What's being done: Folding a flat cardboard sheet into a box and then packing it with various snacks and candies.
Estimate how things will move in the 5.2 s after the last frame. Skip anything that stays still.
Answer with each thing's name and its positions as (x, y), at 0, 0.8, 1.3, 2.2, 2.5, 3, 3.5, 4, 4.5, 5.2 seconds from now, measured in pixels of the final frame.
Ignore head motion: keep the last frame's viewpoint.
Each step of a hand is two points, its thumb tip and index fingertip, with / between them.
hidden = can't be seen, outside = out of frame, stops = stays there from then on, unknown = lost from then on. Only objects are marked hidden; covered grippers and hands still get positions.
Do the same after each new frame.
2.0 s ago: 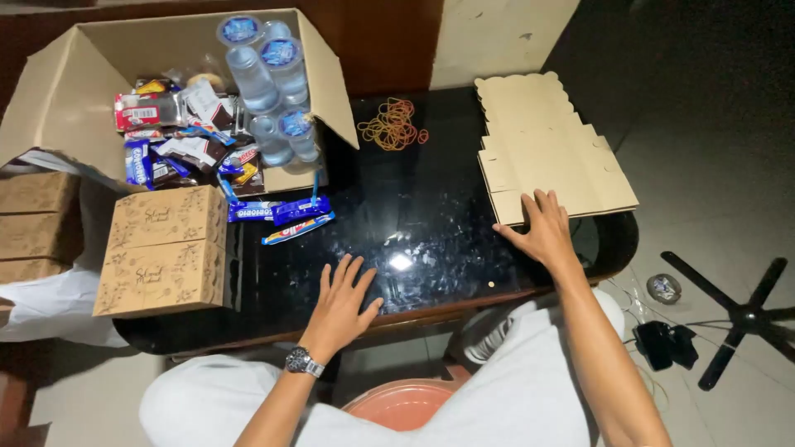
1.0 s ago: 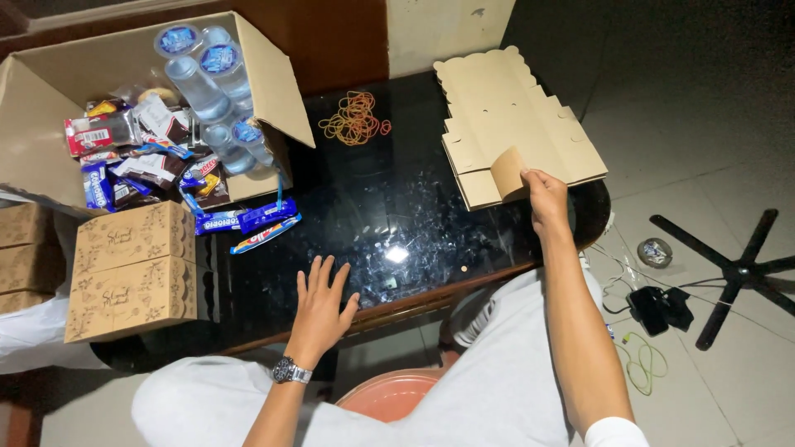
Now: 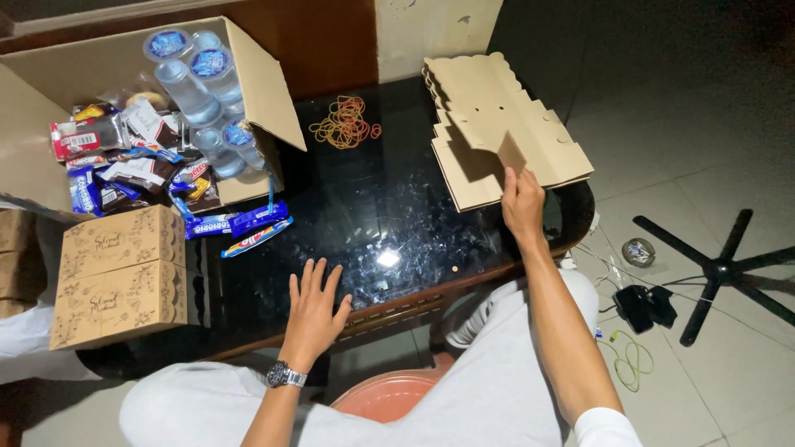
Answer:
flat die-cut cardboard box sheet: (503, 122) (391, 218) (372, 229) (369, 228) (369, 227) (370, 223) (370, 221) (367, 224) (371, 222) (381, 235)
left hand: (349, 298)/(340, 269) (371, 310)/(380, 268) (334, 329)/(340, 308) (340, 320)/(343, 286) (323, 296)/(328, 285) (323, 279)/(308, 254) (392, 299)/(401, 268) (394, 298)/(398, 268) (388, 272)/(380, 223) (383, 292)/(389, 294)
right hand: (511, 170)/(504, 171) (371, 305)/(378, 301) (412, 313)/(396, 279) (445, 292)/(426, 272) (440, 271)/(435, 261) (428, 248)/(447, 216) (428, 246)/(437, 213) (404, 278)/(393, 265) (398, 275)/(399, 237) (418, 285)/(411, 272)

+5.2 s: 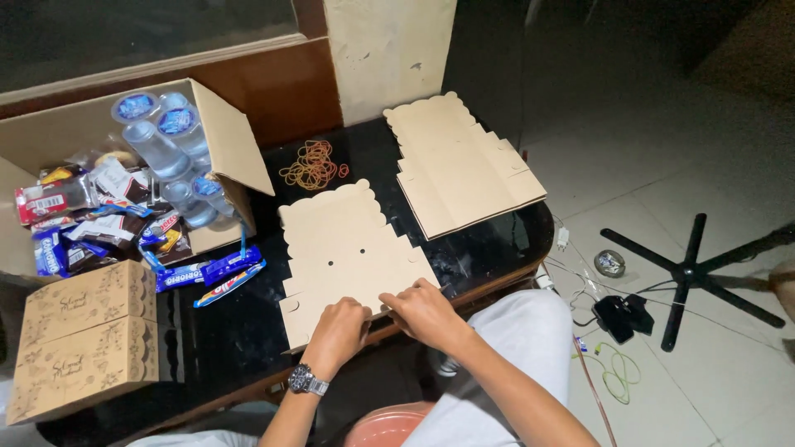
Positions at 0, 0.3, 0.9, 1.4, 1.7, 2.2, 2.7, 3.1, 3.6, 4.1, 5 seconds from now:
left hand: (359, 325)/(365, 327) (362, 311)/(365, 288) (369, 299)/(373, 275) (375, 306)/(372, 276) (388, 315)/(389, 285) (387, 330)/(378, 302) (318, 356)/(306, 331) (391, 311)/(377, 277) (388, 321)/(397, 307) (413, 321)/(405, 300) (401, 315)/(392, 294)
right hand: (394, 315)/(386, 303) (386, 294)/(379, 280) (372, 334)/(369, 310) (402, 314)/(406, 294) (408, 310)/(411, 292) (410, 306)/(410, 291) (411, 305)/(411, 292) (409, 306)/(410, 292) (435, 288)/(440, 282) (433, 296)/(438, 278) (406, 315)/(403, 297)

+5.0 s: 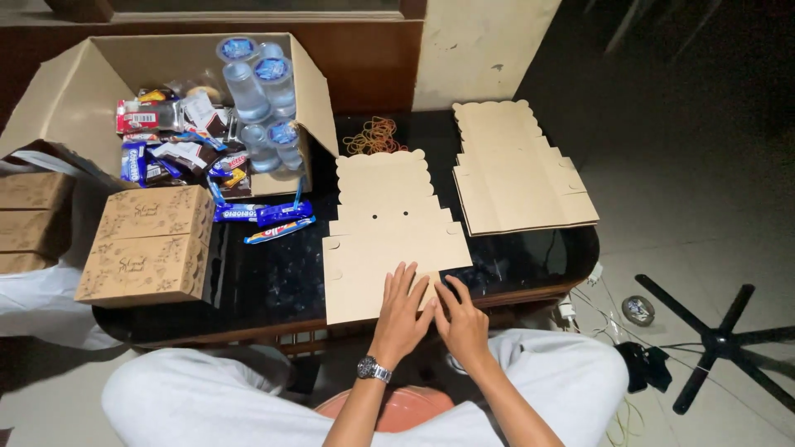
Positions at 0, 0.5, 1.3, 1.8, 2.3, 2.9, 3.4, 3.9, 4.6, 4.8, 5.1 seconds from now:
left hand: (435, 299)/(429, 278) (428, 301)/(429, 280) (424, 302)/(426, 278) (353, 308)/(323, 288) (381, 311)/(358, 288) (400, 316)/(397, 293) (391, 303)/(376, 275) (392, 308)/(378, 277) (393, 348)/(380, 313) (367, 304)/(347, 282) (375, 281)/(348, 262)
right hand: (436, 302)/(437, 284) (431, 288)/(436, 270) (423, 286)/(424, 283) (392, 281)/(407, 252) (376, 288)/(400, 251) (392, 277)/(393, 257) (389, 279)/(391, 258) (385, 279)/(392, 258) stops

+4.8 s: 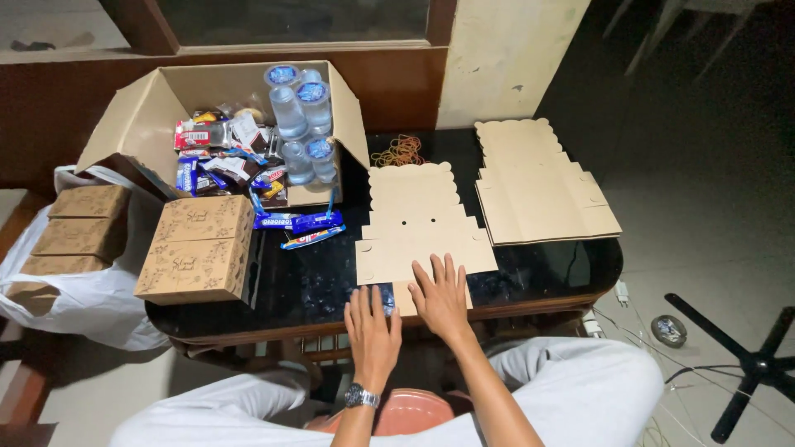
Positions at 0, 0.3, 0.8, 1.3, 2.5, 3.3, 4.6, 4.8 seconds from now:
left hand: (395, 310)/(376, 288) (402, 289)/(377, 270) (414, 294)/(413, 273) (411, 273)/(399, 254) (411, 314)/(408, 297) (448, 294)/(436, 267) stops
right hand: (411, 285)/(415, 263) (408, 286)/(415, 267) (411, 293)/(418, 250) (412, 289)/(413, 265) (417, 284)/(413, 265) (483, 273)/(493, 257) (452, 279)/(455, 266) (449, 263)/(451, 253)

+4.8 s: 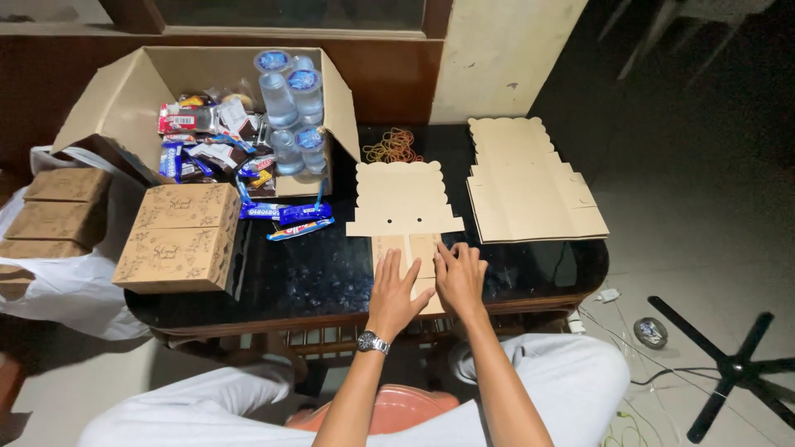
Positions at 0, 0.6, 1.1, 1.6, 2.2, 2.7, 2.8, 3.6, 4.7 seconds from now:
left hand: (436, 290)/(420, 262) (435, 288)/(418, 260) (431, 292)/(414, 270) (433, 289)/(411, 277) (432, 288)/(411, 275) (427, 289)/(411, 277) (423, 290)/(411, 277) (377, 264)/(357, 243) (379, 237)/(370, 219)
right hand: (436, 256)/(438, 247) (439, 275)/(443, 264) (459, 256)/(464, 251) (450, 239)/(446, 232) (434, 228)/(435, 219) (424, 245)/(431, 230) (416, 243)/(423, 228) (399, 248)/(416, 225) (398, 249)/(397, 232)

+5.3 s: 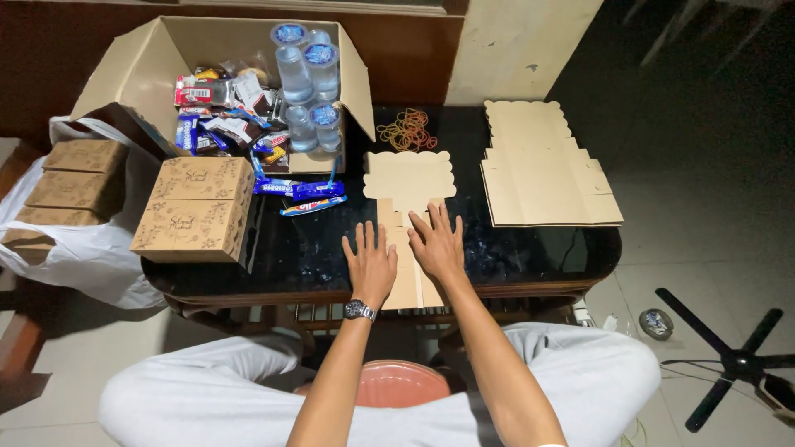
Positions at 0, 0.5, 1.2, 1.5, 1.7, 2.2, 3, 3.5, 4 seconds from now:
left hand: (393, 246)/(382, 227) (396, 290)/(387, 268) (380, 298)/(379, 302) (386, 210)/(380, 197) (411, 217)/(403, 198) (415, 216)/(405, 200) (421, 231)/(406, 201) stops
right hand: (409, 231)/(409, 214) (410, 230)/(411, 214) (411, 231)/(411, 214) (408, 231)/(409, 216) (417, 230)/(413, 217) (446, 200)/(458, 181) (440, 205)/(433, 198) (442, 192)/(437, 183) (439, 183)/(438, 170)

